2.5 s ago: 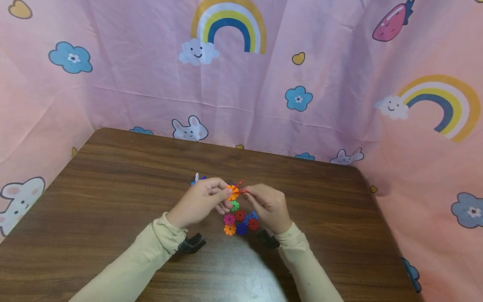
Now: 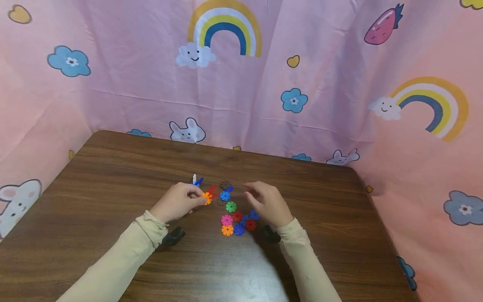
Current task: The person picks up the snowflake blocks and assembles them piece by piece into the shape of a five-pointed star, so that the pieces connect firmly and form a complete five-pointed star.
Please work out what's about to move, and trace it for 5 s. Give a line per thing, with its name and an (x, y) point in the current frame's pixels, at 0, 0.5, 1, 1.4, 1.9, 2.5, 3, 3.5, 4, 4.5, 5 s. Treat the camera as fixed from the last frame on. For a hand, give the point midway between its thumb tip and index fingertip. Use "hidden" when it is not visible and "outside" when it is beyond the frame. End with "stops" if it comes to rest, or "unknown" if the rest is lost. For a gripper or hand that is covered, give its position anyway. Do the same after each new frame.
orange and red snowflake block assembly: (209, 196) (201, 196) (199, 192) (197, 186) (197, 186) hidden hidden hidden hidden hidden hidden
light blue snowflake block: (225, 196) (225, 196) (225, 196) (226, 196) (225, 197) (231, 188) (230, 184) (234, 188) (237, 191) stops
light blue snowflake block: (254, 215) (254, 215) (254, 215) (254, 215) (255, 214) (254, 212) (253, 209) (254, 197) (250, 191) stops
left hand: (199, 200) (189, 199) (199, 187) (218, 195) (217, 197) (222, 188) (221, 186) (225, 189) (228, 192) stops
right hand: (236, 190) (240, 195) (246, 196) (249, 203) (247, 208) (245, 210) (244, 209) (244, 201) (241, 194) stops

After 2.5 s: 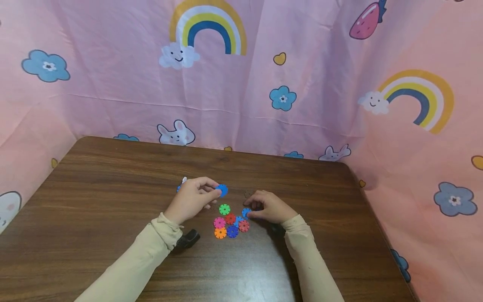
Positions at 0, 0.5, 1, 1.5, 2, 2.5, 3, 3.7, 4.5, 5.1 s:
light blue snowflake block: (247, 213) (246, 210) (246, 199) (240, 192) (239, 194) (238, 194) (232, 195) (229, 186) (231, 186) (231, 180)
green snowflake block: (224, 210) (224, 210) (224, 210) (224, 210) (224, 210) (224, 210) (224, 210) (224, 210) (228, 209) (238, 188)
right hand: (238, 211) (237, 211) (236, 203) (232, 196) (231, 195) (231, 195) (226, 197) (216, 206) (223, 208) (233, 191)

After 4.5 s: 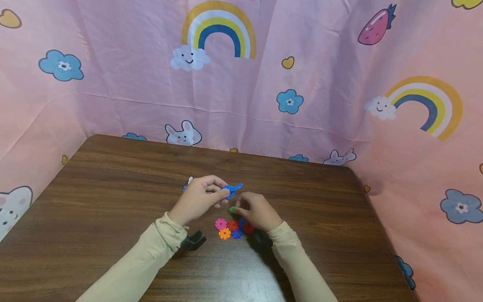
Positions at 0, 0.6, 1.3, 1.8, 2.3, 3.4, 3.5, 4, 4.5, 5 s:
green snowflake block: (233, 210) (245, 189) (244, 191) (241, 194) (239, 195) (240, 194) stops
right hand: (228, 209) (239, 191) (238, 193) (237, 195) (232, 195) (234, 192) (235, 193) (234, 194) (239, 193) (235, 196)

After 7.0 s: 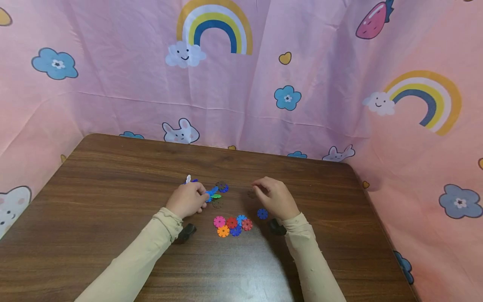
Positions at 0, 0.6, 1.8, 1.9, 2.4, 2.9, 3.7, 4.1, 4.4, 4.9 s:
orange and red snowflake block assembly: hidden (182, 176) (191, 185) (195, 184) (216, 181) (236, 178) stops
blue and white snowflake block assembly: (190, 180) (181, 172) (191, 174) (194, 174) (223, 171) (239, 170) stops
light blue snowflake block: (208, 197) (201, 192) (201, 190) (201, 189) (220, 187) (239, 185) stops
light blue snowflake block: (214, 190) (202, 184) (202, 183) (202, 183) hidden hidden hidden hidden hidden hidden
green snowflake block: (216, 196) (207, 186) (208, 186) (208, 185) (230, 180) (247, 183) stops
brown snowflake block: (220, 186) (220, 186) (220, 186) (220, 186) hidden hidden (208, 194) (207, 196) (206, 198) (218, 190)
dark blue snowflake block: (225, 190) (225, 190) (225, 190) (225, 190) (225, 190) (225, 190) (216, 197) (227, 205) stops
left hand: (200, 196) (189, 192) (192, 176) (194, 175) (220, 169) (223, 180) (204, 197) (203, 200) (202, 201) (211, 190)
right hand: (245, 187) (252, 187) (256, 194) (255, 194) (257, 194) (258, 194) (253, 206) stops

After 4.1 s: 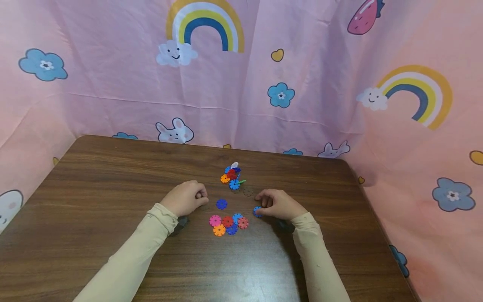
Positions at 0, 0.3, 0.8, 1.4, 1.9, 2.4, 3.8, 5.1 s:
brown snowflake block: (202, 195) (202, 198) (213, 189) (226, 184) (230, 187) (233, 190) (232, 191) (225, 185)
blue snowflake block: (257, 211) (257, 208) (257, 205) (257, 205) (258, 198) (246, 189) (237, 191) (232, 179)
left hand: (198, 200) (197, 201) (206, 190) (219, 186) (223, 190) (224, 193) (222, 191) (217, 185)
right hand: (247, 206) (248, 205) (246, 205) (248, 206) (248, 202) (239, 192) (232, 193) (222, 208)

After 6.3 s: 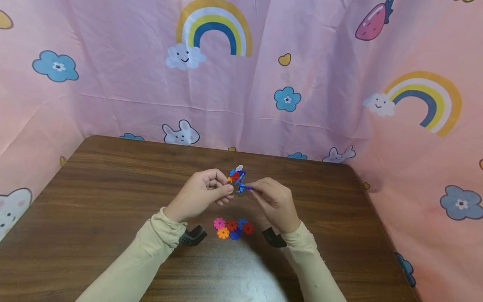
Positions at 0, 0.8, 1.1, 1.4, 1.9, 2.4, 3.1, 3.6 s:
dark blue snowflake block: (248, 187) (243, 192) (243, 192) (243, 193) (238, 195) (238, 189) stops
red snowflake block: (232, 225) (232, 225) (232, 225) (232, 225) (232, 225) (231, 226) (236, 209) (253, 183)
right hand: (239, 189) (238, 191) (238, 193) (236, 194) (232, 197) (225, 215) (231, 210) (245, 186)

